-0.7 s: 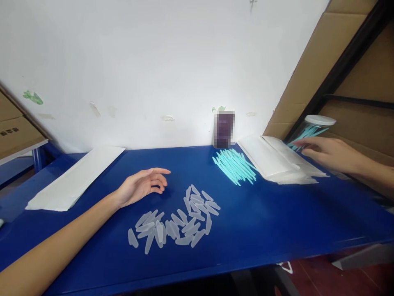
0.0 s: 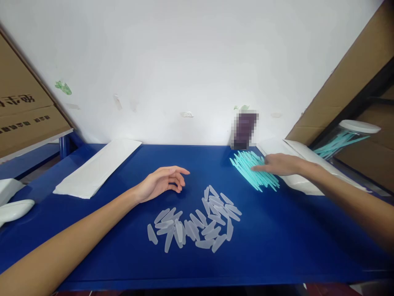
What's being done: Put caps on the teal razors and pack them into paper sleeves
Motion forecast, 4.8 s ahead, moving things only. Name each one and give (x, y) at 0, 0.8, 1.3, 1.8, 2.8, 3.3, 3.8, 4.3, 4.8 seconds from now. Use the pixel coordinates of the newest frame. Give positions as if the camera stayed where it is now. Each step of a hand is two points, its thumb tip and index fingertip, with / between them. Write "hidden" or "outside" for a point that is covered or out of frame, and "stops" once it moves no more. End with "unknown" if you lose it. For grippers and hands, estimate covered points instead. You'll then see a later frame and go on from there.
bunch of teal razors: hidden (209, 161) (189, 175) (193, 175) (193, 175) (192, 166) (186, 167) stops
left hand: (178, 169)/(190, 174) (160, 154)/(164, 159) (167, 168)/(171, 161) (186, 180)/(191, 167) (186, 183)/(193, 167) (185, 172)/(189, 161) (163, 165)/(157, 174) (173, 179)/(179, 173) (176, 185)/(180, 182)

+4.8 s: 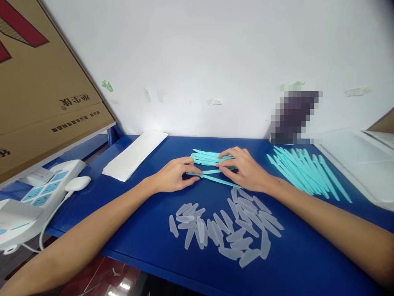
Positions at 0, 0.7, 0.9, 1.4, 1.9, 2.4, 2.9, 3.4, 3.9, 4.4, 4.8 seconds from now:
left hand: (199, 179)/(204, 176) (199, 183)/(203, 176) (198, 179)/(205, 174) (197, 176)/(201, 169) (197, 172)/(200, 165) (197, 170)/(198, 161) (198, 173)/(201, 167) (199, 180)/(203, 171) (198, 183)/(202, 169) (196, 170)/(199, 161) (196, 170)/(199, 162)
right hand: (221, 167)/(215, 168) (221, 168)/(218, 170) (222, 167)/(217, 169) (218, 172)/(212, 168) (219, 171)/(210, 166) (220, 166)/(215, 163) (220, 165)/(214, 161) stops

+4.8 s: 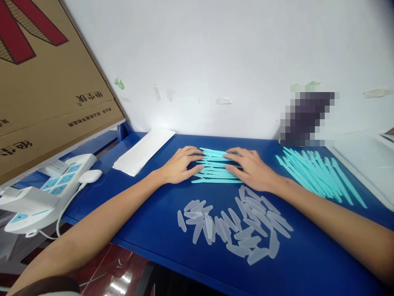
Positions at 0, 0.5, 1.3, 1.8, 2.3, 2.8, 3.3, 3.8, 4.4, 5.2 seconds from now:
teal razor: hidden hidden (247, 151) (268, 163) hidden hidden hidden hidden hidden hidden
teal razor: hidden hidden hidden hidden hidden hidden (218, 172) (225, 149) (215, 156) (215, 168)
translucent razor cap: hidden hidden hidden hidden hidden hidden hidden (218, 200) (194, 154) (201, 170)
left hand: (204, 168)/(206, 160) (205, 168)/(207, 158) (205, 171)/(210, 159) (203, 165)/(210, 159) (202, 164)/(206, 165) (215, 187)/(214, 187) (227, 217)/(233, 211) (213, 198)/(209, 200) (191, 154)/(189, 159) (205, 163)/(198, 168)
right hand: (227, 165)/(222, 158) (227, 167)/(221, 160) (248, 163)/(244, 164) (273, 166)/(282, 177) unknown

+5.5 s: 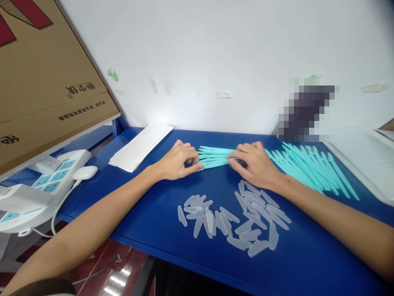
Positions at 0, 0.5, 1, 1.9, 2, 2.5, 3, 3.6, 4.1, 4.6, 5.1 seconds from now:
teal razor: hidden hidden hidden (210, 156) (210, 157) (212, 153) (212, 153) (213, 170) (214, 173) stops
translucent razor cap: (200, 167) (198, 170) (195, 174) stops
translucent razor cap: hidden (193, 200) (185, 186) (187, 157) (187, 157) (191, 153) (193, 149) (192, 169) stops
translucent razor cap: hidden (199, 202) (187, 190) (188, 190) (188, 190) (188, 190) (188, 190) (188, 190) (189, 189) (182, 159) (194, 149)
left hand: (204, 165)/(194, 166) (205, 197)/(195, 192) (184, 195)/(178, 186) (186, 160)/(183, 161) (186, 160)/(183, 160) (188, 154)/(187, 155) (193, 149)/(193, 149) (200, 170)/(201, 165) (189, 191)/(186, 185) (181, 166)/(178, 165) (193, 150)/(193, 149)
right hand: (230, 160)/(228, 162) (233, 163)/(230, 164) (230, 160)/(232, 164) (231, 157)/(236, 162) (231, 157)/(235, 162) (233, 156)/(234, 160) (231, 158)/(234, 163) (230, 158)/(233, 166) (231, 161)/(233, 164) (229, 161)/(232, 164) (235, 153)/(237, 157)

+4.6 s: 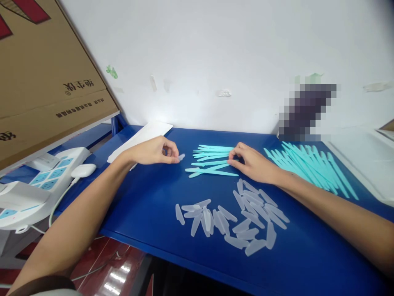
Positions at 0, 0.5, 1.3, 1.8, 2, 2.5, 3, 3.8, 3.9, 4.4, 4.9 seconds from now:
teal razor: hidden (215, 146) (214, 148) (214, 152) (214, 154) (214, 150) (213, 157) hidden hidden hidden hidden
translucent razor cap: (194, 174) (194, 174) (194, 174) (194, 174) (194, 174) (194, 174) (194, 174) (189, 161) (189, 161) (197, 160) (198, 159)
translucent razor cap: (191, 170) (191, 170) (191, 170) (191, 170) (191, 170) (191, 170) (191, 170) (190, 162) (189, 162) (194, 166) hidden
translucent razor cap: (181, 157) (193, 148) (193, 147) (196, 152) (196, 154) (196, 149) (196, 159) hidden hidden hidden hidden
left hand: (179, 165)/(177, 164) (192, 148)/(193, 148) (192, 149)/(189, 145) (196, 154)/(196, 150) (198, 157)/(198, 155) (196, 151)/(195, 149) (197, 160)/(196, 159) (193, 167)/(194, 161) (192, 165)/(194, 160) (197, 169)/(198, 160) (212, 204)/(196, 199)
right hand: (228, 160)/(231, 163) (234, 152)/(236, 156) (235, 153)/(236, 156) (234, 154)/(234, 157) (234, 153)/(235, 158) (235, 153)/(235, 156) (231, 156)/(232, 161) (230, 157)/(232, 159) (230, 156)/(232, 159) (236, 147)/(239, 154) (239, 146)/(242, 152)

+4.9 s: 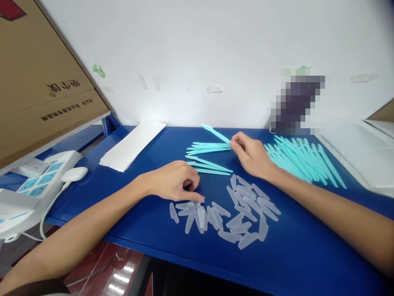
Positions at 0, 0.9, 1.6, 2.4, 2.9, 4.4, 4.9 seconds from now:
teal razor: (217, 134) (211, 141) (206, 146) (203, 160) stops
translucent razor cap: (197, 201) (193, 175) (188, 146) (185, 159) hidden (183, 160) (183, 160)
translucent razor cap: hidden (185, 204) (185, 204) (185, 204) (184, 206) (183, 141) (186, 143)
left hand: (205, 201)/(190, 197) (192, 176)/(190, 175) (184, 148)/(185, 148) (185, 156)/(185, 157) (201, 200)/(193, 193) (183, 143)/(182, 144) (184, 142)/(186, 144)
right hand: (231, 142)/(234, 148) (229, 145)/(231, 151) (227, 149)/(229, 153) (226, 151)/(230, 151) (225, 152)/(223, 150) (232, 145)/(223, 142) (231, 146)/(222, 143)

